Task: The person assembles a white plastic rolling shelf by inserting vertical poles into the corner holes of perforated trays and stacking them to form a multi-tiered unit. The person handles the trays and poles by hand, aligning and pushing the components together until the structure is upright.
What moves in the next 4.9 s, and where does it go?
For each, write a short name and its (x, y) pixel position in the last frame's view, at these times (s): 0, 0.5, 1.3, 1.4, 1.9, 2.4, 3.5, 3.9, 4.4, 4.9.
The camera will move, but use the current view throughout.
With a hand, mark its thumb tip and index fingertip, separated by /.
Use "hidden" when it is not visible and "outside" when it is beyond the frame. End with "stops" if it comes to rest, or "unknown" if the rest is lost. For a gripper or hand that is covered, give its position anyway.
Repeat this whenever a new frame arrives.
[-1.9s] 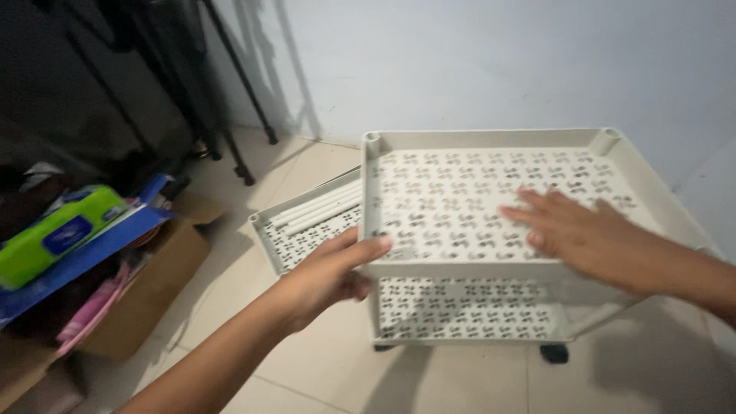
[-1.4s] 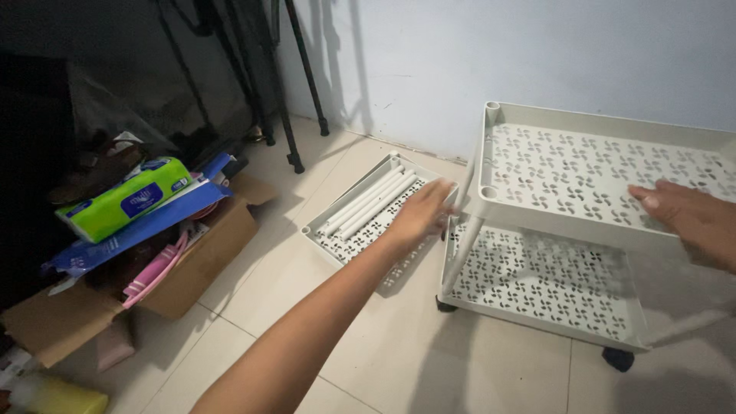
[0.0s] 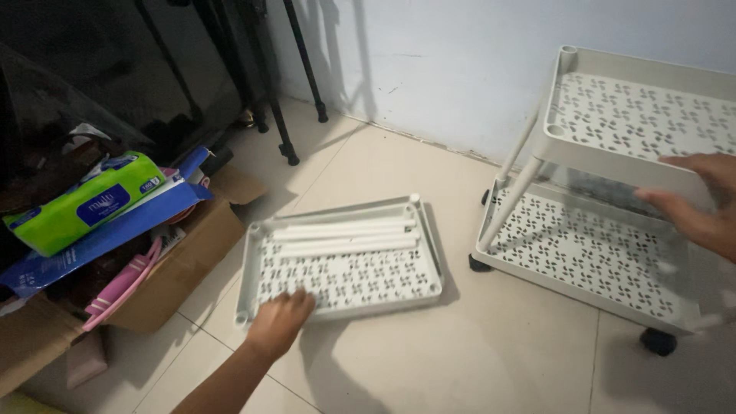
white wheeled shelf unit: (621, 190) (546, 197) (573, 226) (608, 238) (608, 238) (595, 227) (634, 200) (687, 183) hidden hidden
white perforated tray: (339, 267) (320, 333) (341, 332) stops
white perforated tray: (342, 255) (320, 320) (343, 320) stops
white plastic pole: (348, 247) (332, 311) (313, 273) (297, 227) (478, 84) (547, 64) (514, 26) (530, 12) (621, 36) (621, 36)
white plastic pole: (347, 239) (331, 302) (304, 277) (290, 246) (445, 93) (417, 255) (432, 214) (440, 193) outside outside
white plastic pole: (343, 232) (351, 287) stops
white plastic pole: (342, 227) (322, 286) stops
left hand: (292, 314)/(307, 300) (301, 382)/(291, 348) (315, 289)/(308, 275) (313, 238)/(312, 232) (505, 65)/(506, 52) (461, 210)/(439, 217) (456, 178)/(440, 186) (466, 165)/(453, 175) outside unknown
right hand: (643, 196)/(660, 170) (550, 236)/(561, 200) (560, 293)/(560, 246) (567, 271)/(552, 224) (516, 228)/(494, 206) (492, 206)/(477, 176) (460, 187)/(466, 178) (483, 161)/(497, 159) outside/(677, 40) outside

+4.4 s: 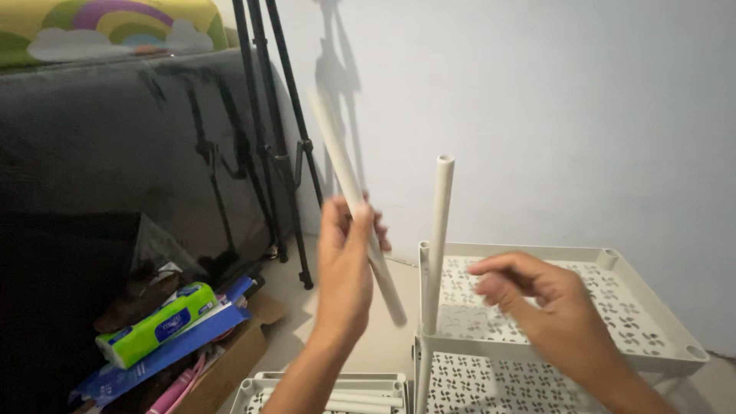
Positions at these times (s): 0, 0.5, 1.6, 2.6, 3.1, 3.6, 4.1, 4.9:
white wheeled shelf unit: (529, 336) (529, 336) (531, 352) (531, 355) (537, 355) (543, 365) (540, 384) (503, 349)
white plastic pole: (359, 207) (529, 146) (446, 213) (448, 217) (443, 211) (454, 215) (457, 220) (438, 208)
left hand: (366, 212)/(372, 206) (410, 148)/(416, 125) (439, 301)/(426, 270) (438, 300)/(423, 268) (441, 299)/(426, 269) (445, 303)/(430, 270) (448, 294)/(437, 271) (421, 317)/(419, 313)
right hand: (481, 288)/(472, 281) (503, 208)/(496, 206) (432, 253)/(437, 248) (430, 259)/(437, 250) (431, 252)/(435, 246) (434, 255)/(444, 254) (433, 264)/(449, 266) (483, 263)/(487, 252)

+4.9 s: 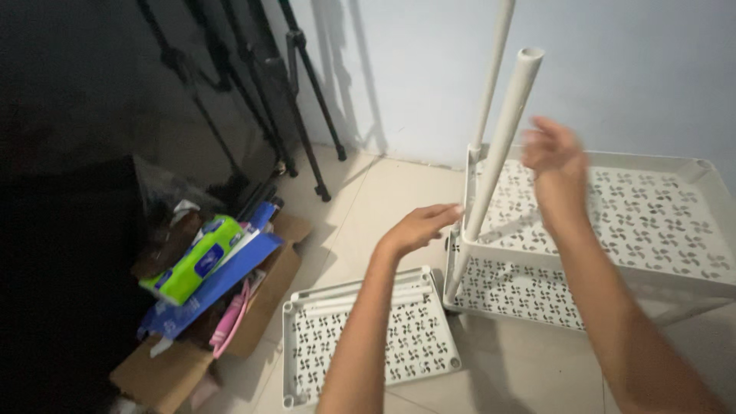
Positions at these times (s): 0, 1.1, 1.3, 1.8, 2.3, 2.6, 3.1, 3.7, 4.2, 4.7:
white plastic pole: (362, 306) (380, 299) (373, 303) (353, 263) (447, 280) outside outside outside outside outside
white plastic pole: (366, 298) (379, 292) (372, 297) (348, 266) (423, 262) (638, 160) (583, 178) (575, 178) (573, 184) (592, 174)
left hand: (454, 216)/(450, 208) (364, 287)/(364, 284) (350, 294)/(347, 289) (381, 264)/(389, 273) (477, 310)/(489, 283) (676, 150)/(674, 141) (594, 178)/(593, 186) (592, 179)/(590, 192) (596, 190)/(590, 200) (626, 192)/(607, 195)
right hand: (531, 144)/(536, 127) (410, 310)/(409, 292) (408, 307)/(404, 291) (387, 301)/(376, 301) (492, 325)/(512, 338) (726, 166)/(714, 152) (697, 136)/(700, 130) (683, 141)/(703, 138) (679, 136)/(696, 128) (671, 146)/outside

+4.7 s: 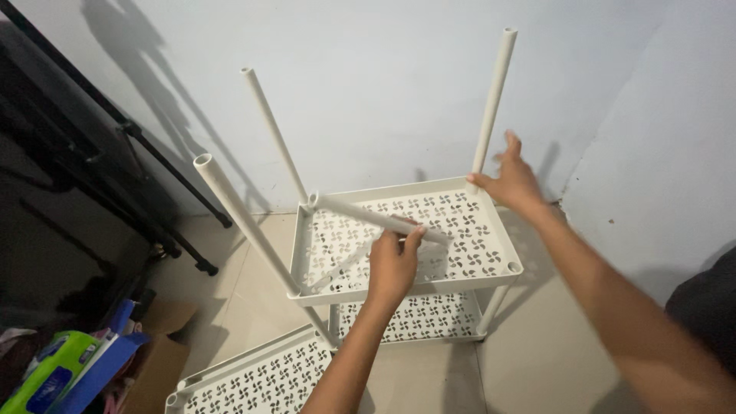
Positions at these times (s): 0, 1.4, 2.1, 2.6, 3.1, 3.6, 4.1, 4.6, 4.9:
white wheeled shelf unit: (405, 262) (408, 253) (404, 252) (405, 254) (406, 250) (406, 249) (401, 243) stops
white perforated tray: (259, 385) (259, 385) (259, 385) (259, 385) (259, 385) (259, 385) (259, 385) (276, 395) (266, 380)
white plastic pole: (382, 221) (559, 179) (550, 174) (563, 184) (556, 200) (563, 190) stops
left hand: (424, 227)/(417, 230) (487, 273)/(495, 259) (486, 271)/(492, 256) (487, 279)/(494, 262) (479, 280)/(488, 262) (334, 276)/(356, 239) (254, 365)/(235, 328) outside (190, 411)/outside
right hand: (465, 174)/(508, 128) (516, 251)/(515, 238) (510, 243)/(514, 232) (511, 250)/(511, 239) (506, 254)/(511, 245) (501, 313)/(508, 296) (364, 370)/(365, 343) (361, 356)/(357, 335) (335, 318)/(326, 298)

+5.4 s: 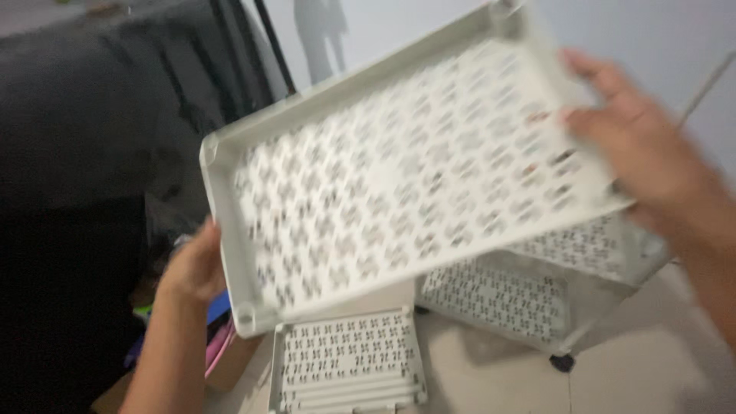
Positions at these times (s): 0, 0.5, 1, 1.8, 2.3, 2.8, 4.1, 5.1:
white wheeled shelf unit: (541, 276) (541, 276) (541, 276) (547, 257) (545, 249) (575, 242) (592, 252) (561, 232)
white perforated tray: (403, 178) (729, 27) (732, 34) outside (707, 42) outside outside (710, 34)
white plastic pole: (449, 169) (449, 169) (449, 169) (478, 179) (474, 177) (488, 159) (705, 244) (705, 244)
white plastic pole: (476, 140) (476, 140) (476, 140) (476, 140) (476, 140) hidden (503, 149) (523, 182)
left hand: (220, 218)/(258, 198) (475, 22)/(462, 6) (481, 33)/(495, 61) (505, 52)/(505, 67) (498, 49)/(495, 68) (509, 110)/(513, 101) (520, 131)/(507, 105) (554, 128)/(559, 109)
right hand: (566, 118)/(560, 63) outside outside outside outside (536, 89)/(538, 71) (559, 109)/(589, 66) (607, 109)/(614, 114)

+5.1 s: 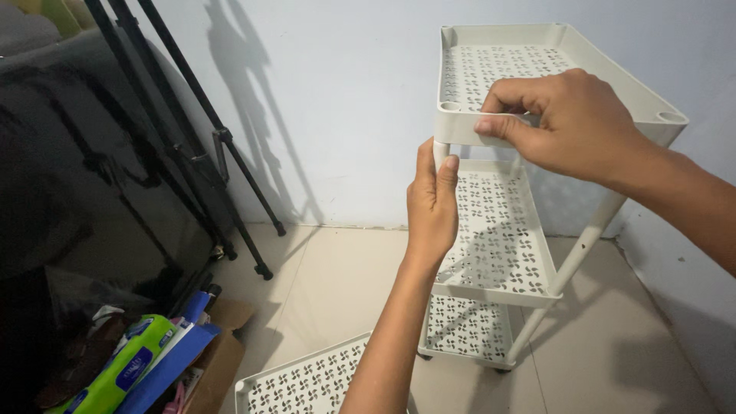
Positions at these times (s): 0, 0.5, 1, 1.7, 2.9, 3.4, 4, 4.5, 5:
white wheeled shelf unit: (489, 236) (500, 234) (503, 227) (517, 240) (494, 229) (462, 217) (461, 214) (457, 223) (406, 262)
white perforated tray: (535, 83) (544, 83) (543, 88) (522, 106) (505, 111) (473, 75) (472, 70) (453, 76) (340, 106)
white plastic pole: (439, 207) (445, 211) (444, 211) (512, 253) (614, 231) (594, 159) stops
white plastic pole: hidden hidden hidden (402, 191) (361, 207) (499, 203) (474, 203) (449, 208) (369, 258)
left hand: (449, 157)/(450, 137) (455, 153)/(460, 152) (458, 158)/(463, 157) (449, 177)/(386, 145) (381, 163)/(341, 156) (523, 197)/(518, 211) (504, 194)/(502, 204) (499, 223)/(486, 207) (462, 373)/(448, 358)
right hand: (488, 133)/(495, 135) (407, 107)/(410, 83) (588, 46)/(581, 23) (647, 79)/(590, 41) (631, 182)/(664, 113) (615, 39)/(598, 27) (604, 46)/(579, 37) (510, 243)/(510, 232) (504, 272)/(491, 273)

